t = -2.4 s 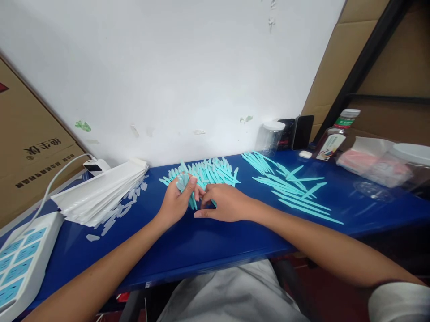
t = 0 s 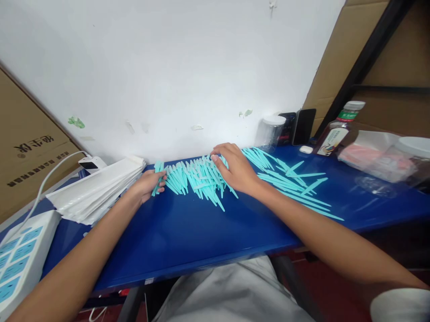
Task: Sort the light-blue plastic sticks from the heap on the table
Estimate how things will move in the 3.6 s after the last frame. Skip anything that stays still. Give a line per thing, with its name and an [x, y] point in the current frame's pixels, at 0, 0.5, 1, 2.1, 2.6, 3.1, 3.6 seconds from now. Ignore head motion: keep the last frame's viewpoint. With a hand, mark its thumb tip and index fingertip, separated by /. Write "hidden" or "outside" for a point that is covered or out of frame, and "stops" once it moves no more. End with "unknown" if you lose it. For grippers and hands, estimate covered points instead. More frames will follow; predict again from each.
right hand: [215, 157]/[211, 155] [215, 164]/[212, 165] [214, 169]/[212, 172] [213, 172]/[211, 176] [225, 165]/[224, 170] [227, 165]/[230, 166] [225, 169]/[226, 166]

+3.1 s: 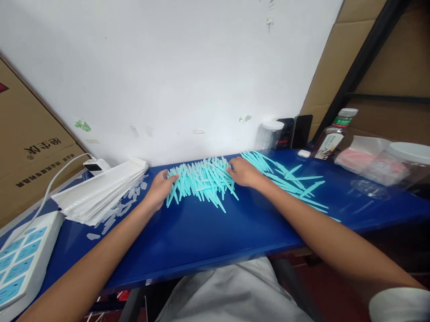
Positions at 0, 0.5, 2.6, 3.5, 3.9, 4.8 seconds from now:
bunch of light-blue plastic sticks: [257, 161] [257, 161] [257, 161] [247, 157] stops
handful of clear plastic caps: [122, 206] [122, 206] hidden [148, 189] [145, 191] [136, 198]
left hand: [177, 173]/[169, 169] [182, 175]/[171, 166] [158, 176]/[151, 180] [157, 189]/[156, 177] [161, 186]/[154, 191] [125, 184]/[125, 185]
right hand: [227, 168]/[230, 169] [225, 172]/[226, 169] [250, 161]/[257, 158] stops

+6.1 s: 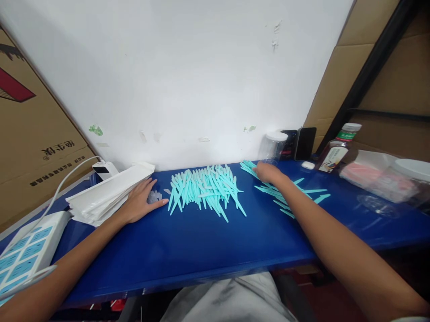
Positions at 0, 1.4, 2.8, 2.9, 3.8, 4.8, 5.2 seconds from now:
bunch of light-blue plastic sticks: [251, 168] [228, 163] [207, 186] [207, 186] [206, 187] [206, 185] [208, 182]
handful of clear plastic caps: [154, 197] [158, 178] hidden hidden hidden hidden hidden
left hand: [164, 200]/[157, 179] [171, 168]/[163, 185] [192, 169]/[191, 186] [192, 169]/[192, 186] [193, 169]/[193, 185] [186, 168]/[192, 183] [192, 170]/[193, 184]
right hand: [253, 169]/[259, 169] [231, 161]/[242, 172] [212, 184]/[231, 190] [212, 184]/[230, 190] [211, 184]/[229, 191] [211, 182]/[228, 193] [212, 178]/[227, 191]

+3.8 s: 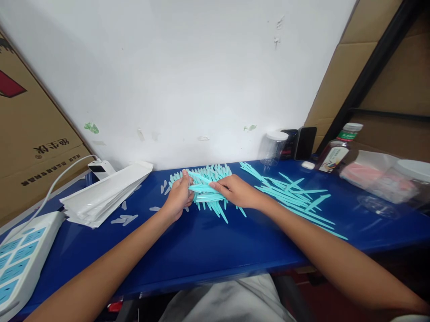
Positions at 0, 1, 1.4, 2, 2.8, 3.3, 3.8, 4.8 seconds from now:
bunch of light-blue plastic sticks: [206, 188] [206, 185] [207, 183] [212, 178] [212, 177] [209, 181] [209, 180] [207, 203]
left hand: [192, 169]/[191, 185] [185, 168]/[191, 184] [192, 170]/[192, 184] [195, 171]/[190, 186] [187, 167]/[183, 185] [194, 172]/[187, 188] [170, 159]/[185, 183] [175, 161]/[186, 181]
right hand: [211, 185]/[229, 192] [210, 183]/[228, 193] [211, 179]/[227, 191] [215, 172]/[231, 185] [217, 171]/[234, 182] [214, 176]/[230, 188] [215, 178]/[234, 185] [210, 199]/[233, 200]

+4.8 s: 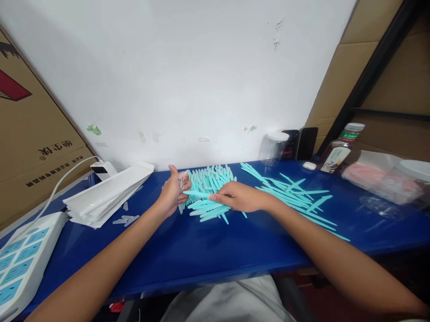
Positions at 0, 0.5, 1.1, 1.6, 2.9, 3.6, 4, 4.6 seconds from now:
bunch of light-blue plastic sticks: [207, 204] [206, 199] [207, 198] [209, 193] [215, 183] [230, 181] [225, 181] [211, 184]
left hand: [176, 162]/[186, 182] [188, 166]/[188, 182] [194, 171]/[195, 174] [192, 170]/[191, 176] [185, 163]/[181, 175] [185, 165]/[183, 176] [194, 173]/[189, 182] [176, 160]/[185, 175]
right hand: [210, 200]/[233, 200] [211, 196]/[233, 199] [211, 193]/[234, 197] [214, 188]/[236, 192] [218, 180]/[237, 194] [229, 192]/[239, 190] [226, 196]/[234, 193] [214, 181]/[236, 192]

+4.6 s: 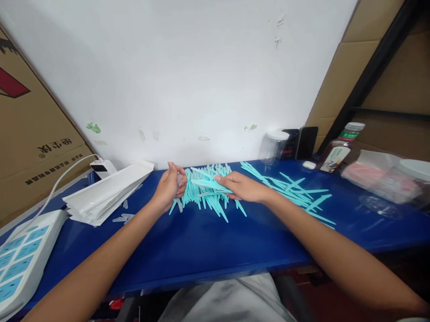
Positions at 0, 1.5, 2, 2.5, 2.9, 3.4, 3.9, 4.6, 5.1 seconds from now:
bunch of light-blue plastic sticks: [211, 182] [212, 178] [211, 181] [210, 183] [208, 184] [215, 177] [213, 180] [215, 177] [216, 175]
handful of clear plastic caps: [179, 180] hidden hidden [181, 180] [180, 181] hidden hidden [192, 189] hidden
left hand: [176, 159]/[185, 173] [192, 168]/[189, 171] [199, 174]/[192, 179] [201, 177]/[191, 182] [202, 178]/[192, 184] [193, 167]/[192, 180] [190, 166]/[185, 182] [191, 169]/[202, 186] [199, 175]/[206, 182]
right hand: [214, 179]/[236, 190] [217, 174]/[234, 184] [216, 177]/[233, 187] [215, 180]/[229, 190] [214, 182]/[228, 192] [221, 173]/[235, 183] [219, 176]/[233, 187] [219, 171]/[231, 186] [220, 169]/[231, 183]

